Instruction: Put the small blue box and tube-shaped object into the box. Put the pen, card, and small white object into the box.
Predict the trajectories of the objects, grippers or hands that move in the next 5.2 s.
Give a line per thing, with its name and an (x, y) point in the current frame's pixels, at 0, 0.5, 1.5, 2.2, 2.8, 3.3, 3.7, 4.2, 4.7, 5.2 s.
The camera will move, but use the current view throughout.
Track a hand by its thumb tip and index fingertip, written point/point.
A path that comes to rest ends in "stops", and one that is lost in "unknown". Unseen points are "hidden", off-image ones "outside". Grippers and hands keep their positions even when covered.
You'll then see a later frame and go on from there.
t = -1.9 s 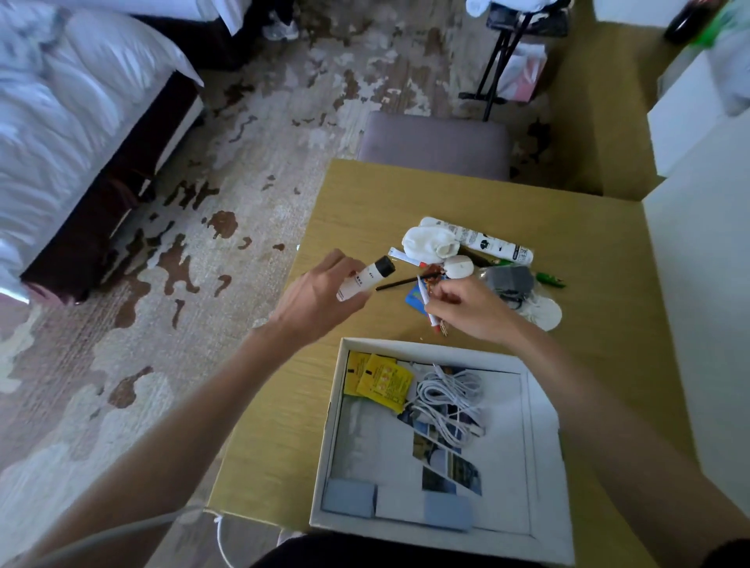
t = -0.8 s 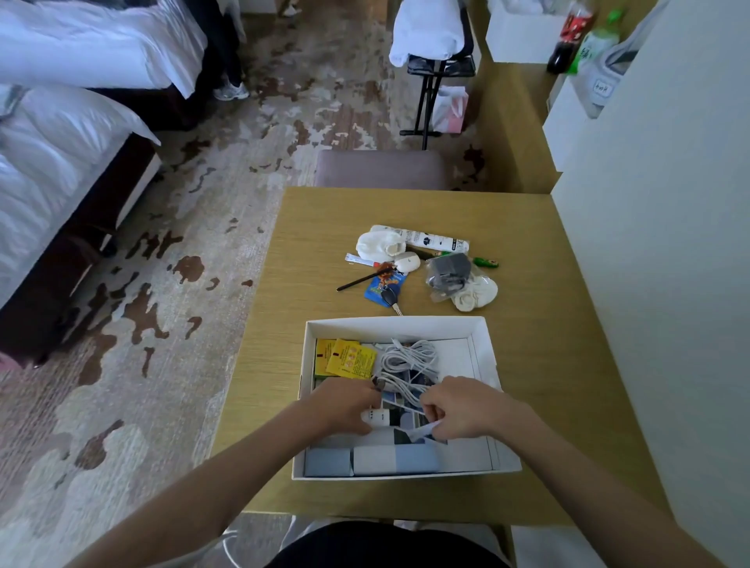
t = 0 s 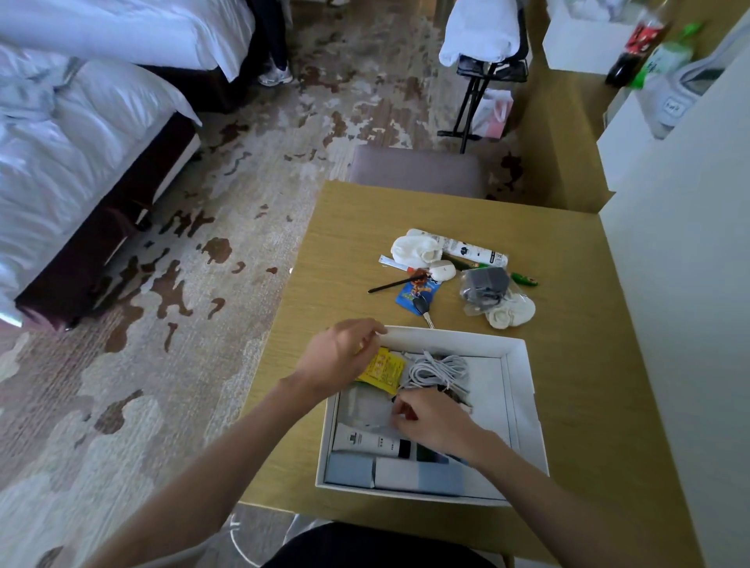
black pencil: (396, 283) (396, 283) (407, 283) (373, 271) (364, 315) (412, 400) (409, 414) (406, 420) stops
key with brown charm: (420, 300) (420, 300) (418, 296) (427, 285) (362, 404) stops
white earbud case: (442, 271) (442, 271) (442, 271) (442, 271) (442, 271) (442, 271) (442, 271) (442, 271) (441, 271) (437, 288)
left hand: (376, 335)/(383, 329) (372, 302)/(379, 300) (397, 286)/(390, 285) (367, 281)/(369, 276) (352, 339)/(354, 332) (395, 400)/(395, 392) (386, 394)/(406, 384) (396, 311)/(406, 307) (419, 300)/(406, 285) (419, 304)/(409, 296)
right hand: (391, 418)/(396, 419) (422, 317)/(420, 320) (415, 296)/(426, 292) (419, 278)/(419, 273) (376, 386)/(371, 384) (436, 408)/(431, 404) (438, 415)/(442, 414) (453, 324)/(446, 329) (454, 288)/(446, 273) (436, 292)/(444, 281)

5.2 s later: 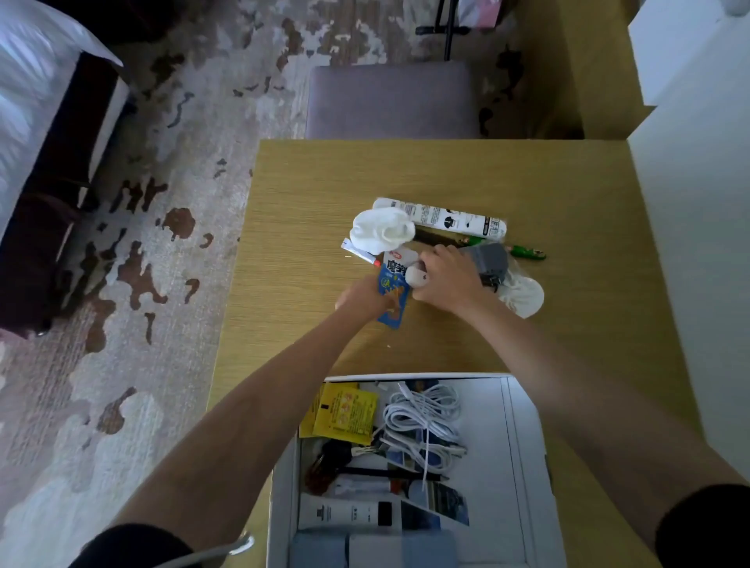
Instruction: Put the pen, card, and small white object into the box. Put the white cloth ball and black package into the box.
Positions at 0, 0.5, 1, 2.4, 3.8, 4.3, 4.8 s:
blue snack packet: (394, 288) (374, 310) (363, 367) (492, 502) stops
white earbud case: (417, 275) (412, 356) (395, 464) (377, 485) stops
rolled white sock with bear face: (382, 230) (382, 230) (382, 230) (382, 230) (388, 241) (413, 281) (490, 353)
rolled white sock: (521, 295) (521, 295) (521, 295) (521, 295) (521, 295) (513, 302) (584, 343)
left hand: (395, 307)/(382, 294) (361, 332)/(350, 341) (332, 411)/(323, 415) (423, 448)/(425, 443) (397, 251)/(386, 244) (398, 263)/(403, 264) (467, 338)/(479, 334)
right hand: (414, 289)/(424, 270) (389, 396)/(394, 351) (377, 509)/(385, 459) (499, 452)/(486, 435) (464, 277)/(463, 258) (532, 307)/(535, 300) (643, 335)/(633, 337)

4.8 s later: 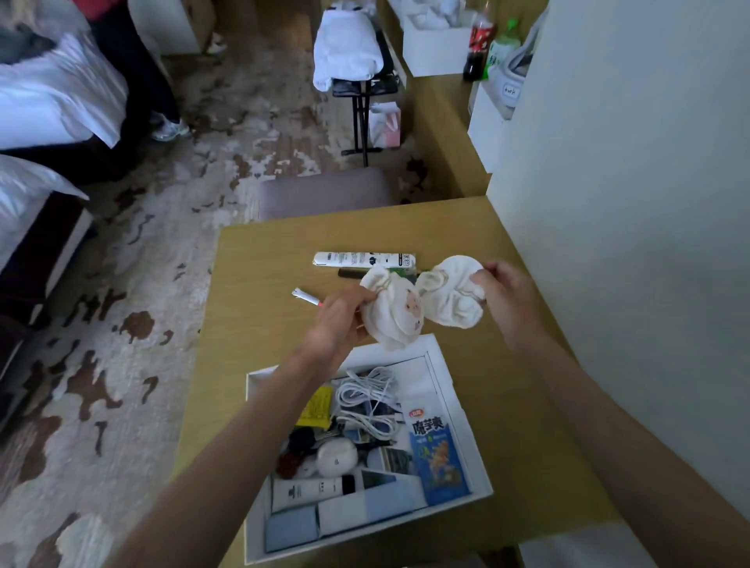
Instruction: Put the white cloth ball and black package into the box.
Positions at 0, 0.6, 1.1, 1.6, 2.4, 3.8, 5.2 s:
rolled white sock with bear face: (393, 308) (414, 385) (421, 390) (420, 398) (398, 398) (409, 379) (409, 379)
rolled white sock: (451, 293) (451, 346) (454, 345) (455, 361) hidden (436, 405) hidden
black charger in clear bag: (396, 293) (396, 293) (396, 293) (396, 293) (396, 293) (389, 296) (408, 364)
small white tube with red cap: (308, 297) (308, 297) (308, 297) (308, 297) (308, 297) (317, 306) (311, 358)
left hand: (372, 295)/(382, 295) (418, 337)/(407, 345) (415, 385)/(399, 359) (417, 383)/(417, 363) (368, 376)/(374, 366) (302, 300)/(322, 296) (316, 368)/(315, 361)
right hand: (474, 273)/(469, 275) (459, 323)/(456, 328) (463, 321)/(459, 326) (462, 338)/(458, 342) (411, 380)/(400, 377) (389, 317)/(389, 269) (417, 396)/(390, 346)

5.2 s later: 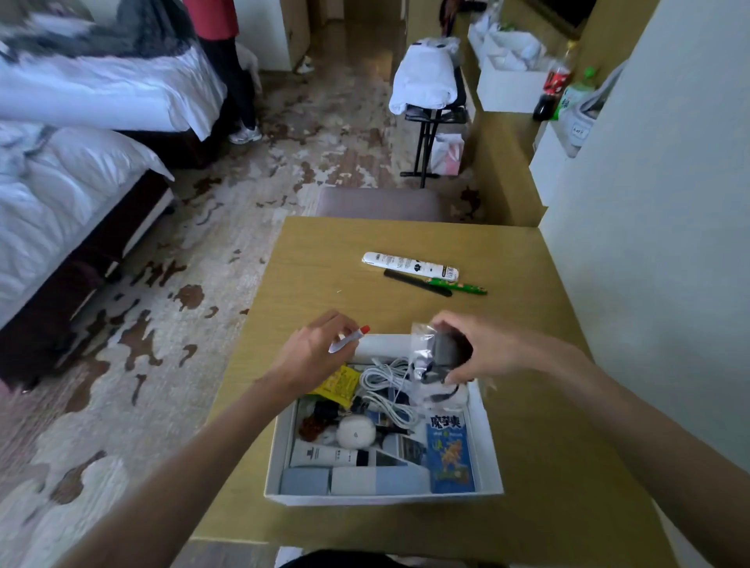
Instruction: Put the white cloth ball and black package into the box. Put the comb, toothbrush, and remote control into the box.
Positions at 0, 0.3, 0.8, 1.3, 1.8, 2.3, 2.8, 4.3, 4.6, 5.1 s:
black charger in clear bag: (441, 354) (426, 420) (434, 442) (440, 455) (439, 455) (443, 453) (447, 460) stops
small white tube with red cap: (348, 338) (359, 370) (367, 392) (376, 399) (371, 407) (381, 433) hidden hidden hidden hidden
black comb: (417, 282) (417, 282) (417, 282) (417, 282) (417, 282) (417, 282) (417, 282) (416, 300) (416, 290) (381, 338)
green stick packet: (457, 286) (457, 286) (457, 286) (457, 286) (457, 286) (457, 286) (457, 286) (458, 301) (466, 290) (426, 383)
left hand: (356, 341)/(356, 334) (367, 373)/(366, 362) (374, 393)/(372, 385) (387, 399)/(383, 391) (384, 405)/(379, 398) (383, 434)/(383, 424) (380, 381)/(380, 378) (404, 298)/(408, 291) (402, 292)/(400, 289) (358, 338)/(369, 339)
right hand: (445, 383)/(427, 334) (439, 429)/(417, 390) (440, 450)/(422, 399) (424, 444)/(427, 402) (451, 425)/(436, 408) (464, 475)/(456, 434) (439, 381)/(426, 369) (470, 307)/(471, 304) (473, 302)/(469, 298) (444, 388)/(435, 380)

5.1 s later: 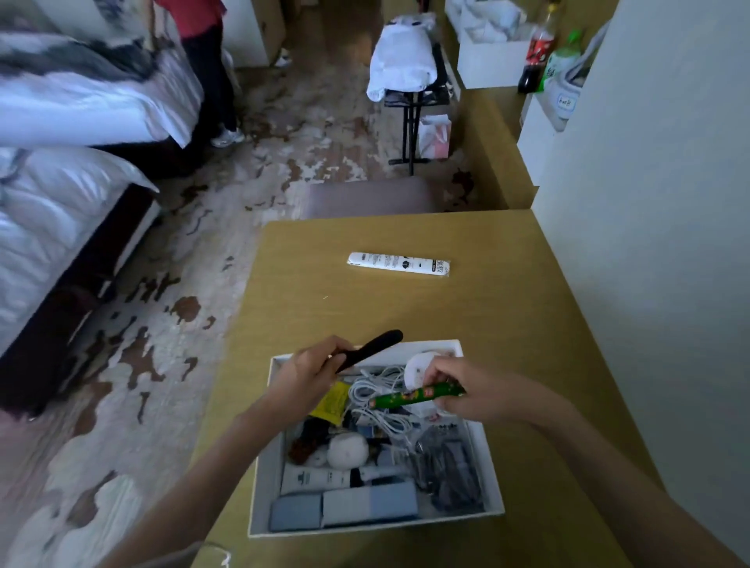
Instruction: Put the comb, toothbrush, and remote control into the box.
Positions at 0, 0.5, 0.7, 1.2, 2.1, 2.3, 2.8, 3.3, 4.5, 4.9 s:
white tube with black cap: (321, 478) (321, 478) (321, 478) (321, 478) (321, 478) (321, 478) (321, 478) (321, 478) (313, 403) hidden
key with brown charm: (308, 442) (308, 442) (308, 442) (308, 442) (308, 442) (308, 442) (308, 442) (308, 442) (305, 376) (301, 377)
white earbud case: (347, 451) (347, 451) (347, 451) (347, 451) (347, 451) (347, 451) (347, 451) (347, 451) (341, 380) (340, 376)
rolled white sock with bear face: (423, 372) (423, 372) (423, 372) (423, 372) (423, 372) (423, 372) (423, 372) (423, 372) (414, 337) (409, 321)
black charger in clear bag: (449, 471) (449, 471) (449, 471) (449, 471) (449, 471) (449, 471) (449, 471) (449, 471) (401, 379) (356, 379)
black comb: (364, 350) (328, 410) (306, 422) (363, 437) (345, 495) (345, 495) (345, 495) (345, 495) (331, 409) (332, 403)
green stick packet: (416, 395) (360, 424) (340, 423) (350, 418) (350, 418) (350, 418) (350, 418) (350, 418) (335, 356) (337, 357)
long white printed package: (398, 263) (398, 263) (398, 263) (398, 263) (398, 263) (398, 263) (397, 262) (393, 279) (376, 311) (354, 381)
white cardboard box: (373, 439) (373, 439) (373, 439) (373, 439) (373, 439) (373, 439) (373, 439) (373, 439) (367, 369) (367, 368)
left hand: (340, 353)/(352, 353) (299, 420)/(314, 415) (275, 436)/(290, 430) (334, 432)/(345, 428) (312, 363)/(325, 359) (315, 329)/(327, 326) (334, 302)/(342, 305) (339, 335)/(343, 341) (312, 308)/(305, 309) (284, 338)/(278, 330)
right hand: (436, 400)/(425, 392) (378, 428)/(372, 417) (362, 422)/(353, 412) (382, 446)/(380, 443) (383, 358)/(383, 360) (392, 303)/(391, 307) (405, 285)/(414, 257) (403, 299)/(410, 288) (418, 339)/(412, 312) (399, 390)/(385, 362)

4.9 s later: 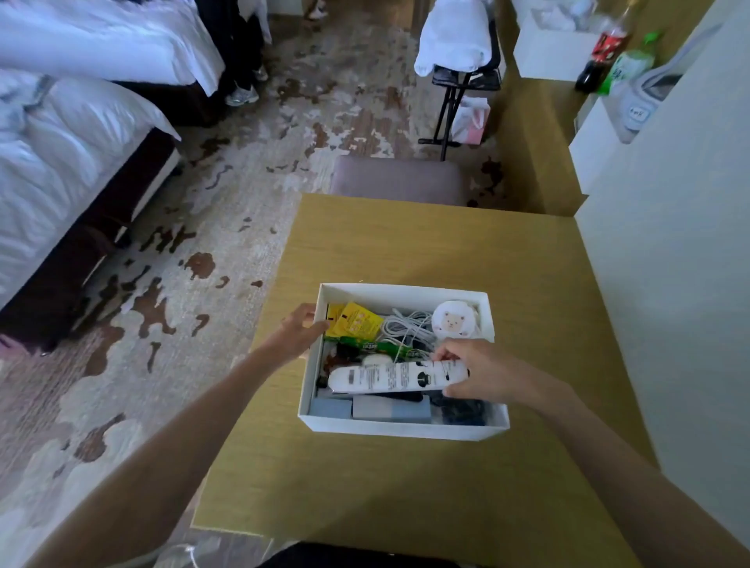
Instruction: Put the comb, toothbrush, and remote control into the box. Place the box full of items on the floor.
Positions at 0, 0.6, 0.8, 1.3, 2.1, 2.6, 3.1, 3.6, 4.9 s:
key with brown charm: (337, 357) (337, 357) (337, 357) (340, 362) (279, 401) (169, 395) outside outside hidden
white earbud case: (377, 362) (377, 362) (377, 362) (378, 367) (322, 391) (218, 382) (27, 429) outside outside
rolled white sock with bear face: (454, 321) (454, 321) (454, 321) (455, 323) (392, 327) (271, 306) (52, 340) outside hidden
rolled white sock: (482, 404) (482, 404) (482, 404) (463, 347) (405, 350) (285, 327) (71, 355) outside outside
black charger in clear bag: (462, 409) (462, 409) (462, 409) (464, 402) (438, 442) (190, 406) outside outside hidden
black comb: (375, 395) (370, 392) (368, 391) (364, 389) (317, 423) (191, 413) outside outside outside
green stick packet: (377, 348) (377, 348) (377, 348) (375, 346) (312, 369) (208, 360) (9, 413) outside hidden
long white printed package: (398, 376) (373, 401) (372, 406) (394, 406) (343, 429) (233, 416) (33, 460) outside outside
white cardboard box: (403, 361) (406, 361) (408, 362) (404, 364) (342, 384) (228, 367) (33, 407) outside outside
left hand: (327, 322)/(319, 312) (323, 352)/(316, 338) (320, 361)/(314, 347) (322, 358)/(317, 342) (251, 407)/(255, 390) (125, 410)/(138, 389) outside outside unknown
right hand: (443, 391)/(430, 361) (376, 406)/(371, 380) (379, 409)/(370, 385) (482, 354)/(500, 323) (432, 368)/(432, 381) (322, 342)/(325, 349) (122, 352)/(121, 360) outside outside

